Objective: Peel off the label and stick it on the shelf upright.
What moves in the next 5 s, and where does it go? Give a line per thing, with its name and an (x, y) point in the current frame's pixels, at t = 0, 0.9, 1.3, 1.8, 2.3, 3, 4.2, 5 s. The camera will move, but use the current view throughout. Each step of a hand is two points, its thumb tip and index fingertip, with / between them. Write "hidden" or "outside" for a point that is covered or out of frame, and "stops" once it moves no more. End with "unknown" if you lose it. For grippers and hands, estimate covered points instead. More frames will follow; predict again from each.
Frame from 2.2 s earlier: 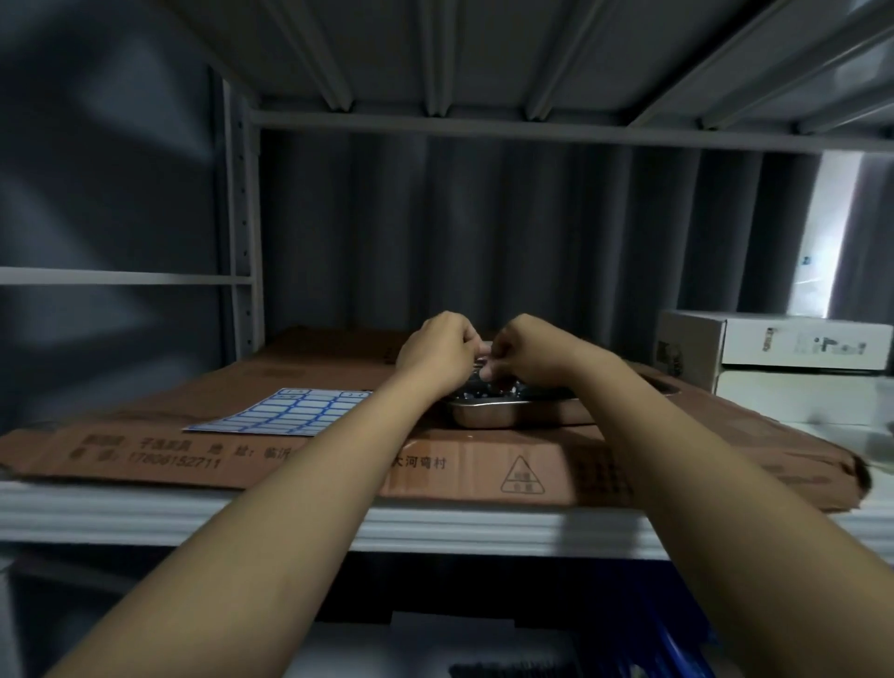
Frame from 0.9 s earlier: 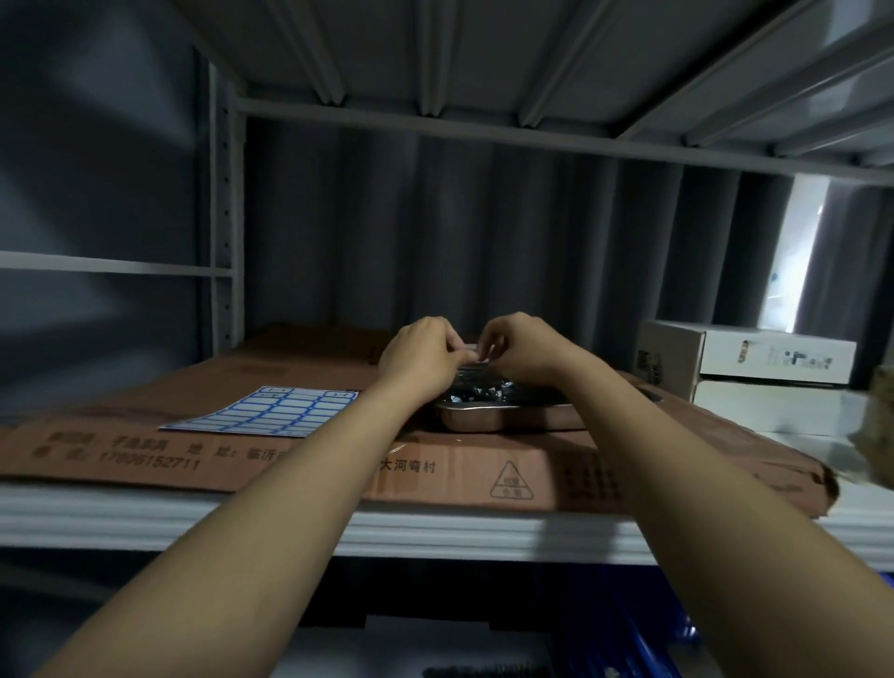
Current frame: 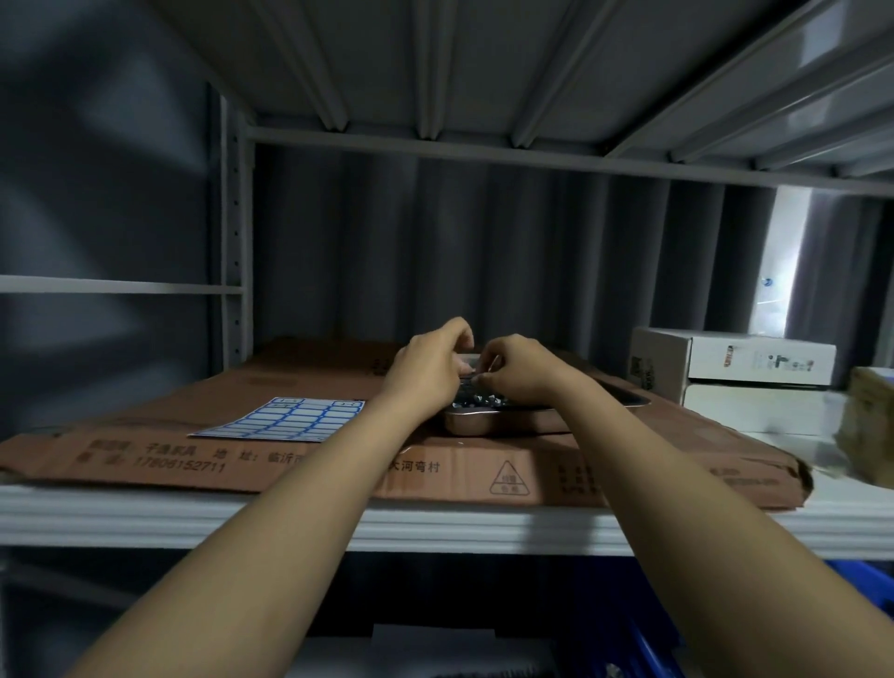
left hand: (464, 359)/(471, 349) (430, 328)/(413, 343) (168, 258)/(178, 252) outside outside outside outside outside
right hand: (473, 378)/(476, 375) (428, 331)/(435, 351) (237, 283)/(229, 287) outside outside outside outside outside

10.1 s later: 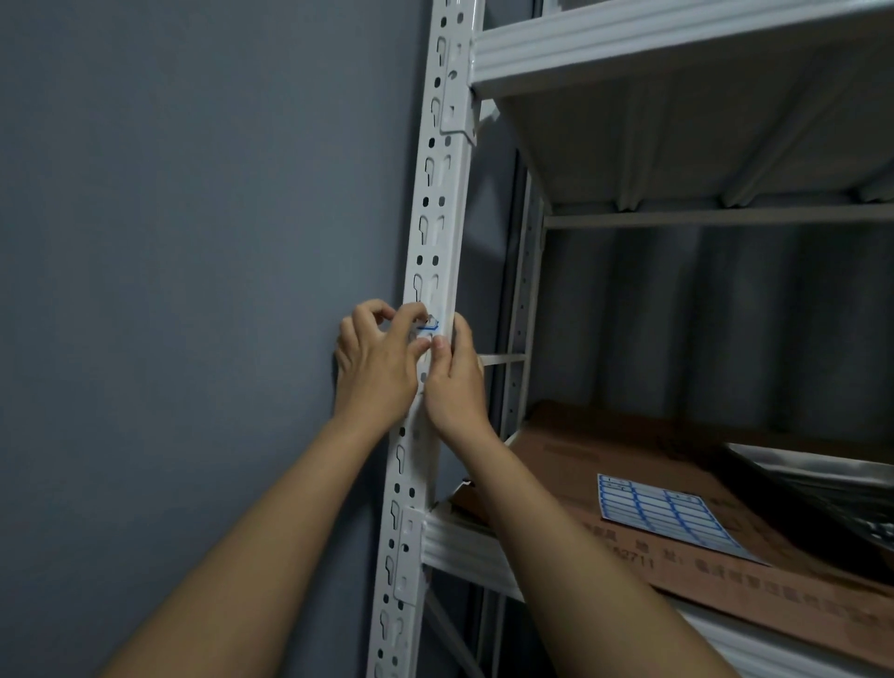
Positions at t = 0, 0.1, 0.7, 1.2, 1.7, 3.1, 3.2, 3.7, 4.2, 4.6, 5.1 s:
left hand: (423, 334)/(420, 312) (423, 330)/(419, 314) (420, 339)/(415, 321) (426, 331)/(411, 300) (418, 331)/(405, 322) (413, 314)/(406, 319) (417, 318)/(408, 321) (414, 329)/(405, 328) (413, 329)/(407, 318) (420, 320)/(412, 319) (419, 321)/(412, 324)

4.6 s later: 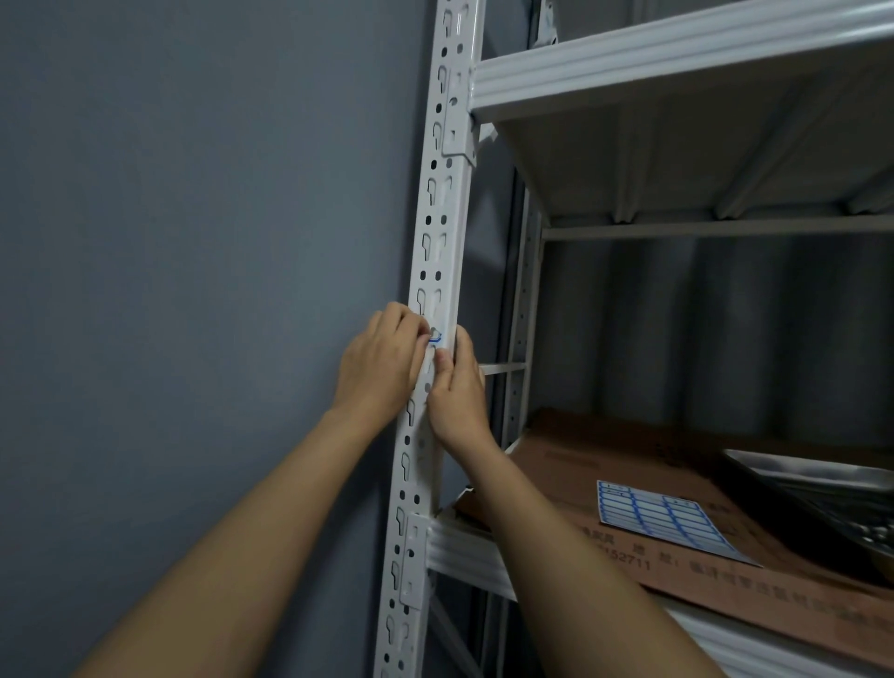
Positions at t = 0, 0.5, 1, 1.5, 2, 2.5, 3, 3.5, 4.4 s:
small blue-and-white label piece: (430, 338) (430, 340) (429, 342) (420, 350) (407, 329) (437, 330) (437, 336) stops
left hand: (424, 333)/(416, 332) (423, 333)/(416, 337) (421, 336)/(417, 338) (411, 346)/(411, 348) (403, 325)/(407, 328) (430, 323)/(437, 326) (422, 327)/(435, 328) (429, 316)/(435, 344) (427, 324)/(434, 338)
right hand: (441, 346)/(449, 322) (441, 348)/(450, 323) (442, 348)/(447, 322) (440, 348)/(442, 325) (434, 352)/(450, 314) (438, 337)/(441, 331) (445, 343)/(442, 334) (438, 343)/(432, 338) (442, 340)/(442, 340)

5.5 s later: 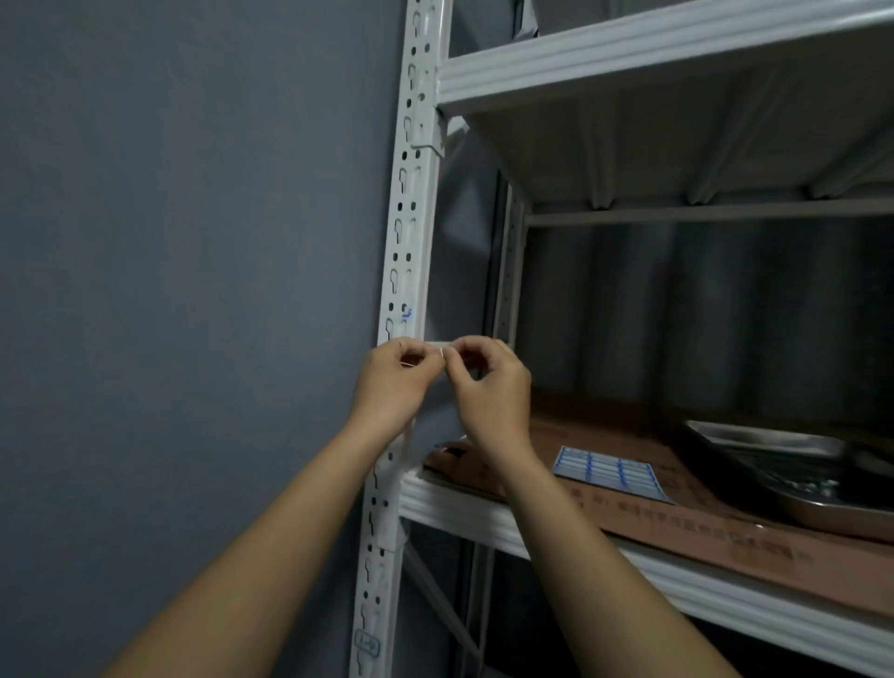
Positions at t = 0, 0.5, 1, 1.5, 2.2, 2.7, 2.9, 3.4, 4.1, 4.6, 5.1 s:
small blue-and-white label piece: (443, 352) (497, 360) (626, 379) (784, 436) hidden hidden hidden hidden hidden hidden hidden
left hand: (443, 346)/(445, 355) (490, 355)/(501, 364) (617, 373)/(630, 375) (744, 413)/(753, 418) (770, 430)/(783, 436) (767, 422)/(778, 429) (759, 420)/(774, 427) (741, 407)/(730, 411) (406, 341)/(420, 339) (391, 323)/(396, 307) (408, 316)/(406, 307)
right hand: (449, 349)/(445, 349) (509, 362)/(503, 359) (628, 381)/(627, 381) (785, 434)/(789, 431) (802, 475)/(808, 459) (784, 471)/(794, 456) (797, 470)/(770, 442) (774, 440)/(757, 429) (459, 351)/(448, 344) (415, 327)/(422, 301) (413, 326)/(419, 305)

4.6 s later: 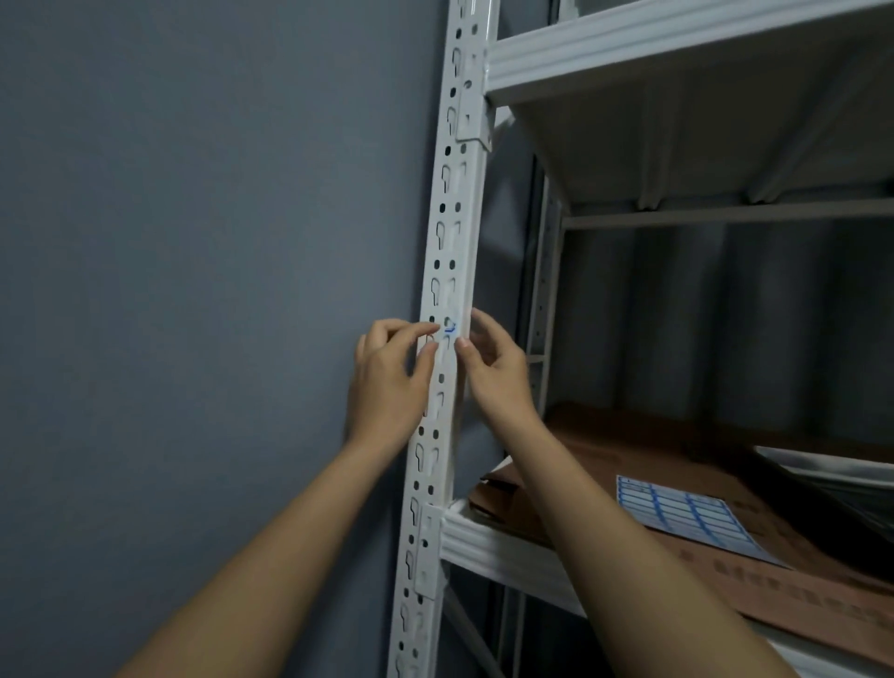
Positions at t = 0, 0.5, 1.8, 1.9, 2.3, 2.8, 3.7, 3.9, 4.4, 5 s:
left hand: (433, 337)/(438, 320) (450, 329)/(449, 319) (448, 327)/(443, 324) (448, 327)/(441, 320) (449, 326)/(448, 320) (440, 327)/(441, 323) stops

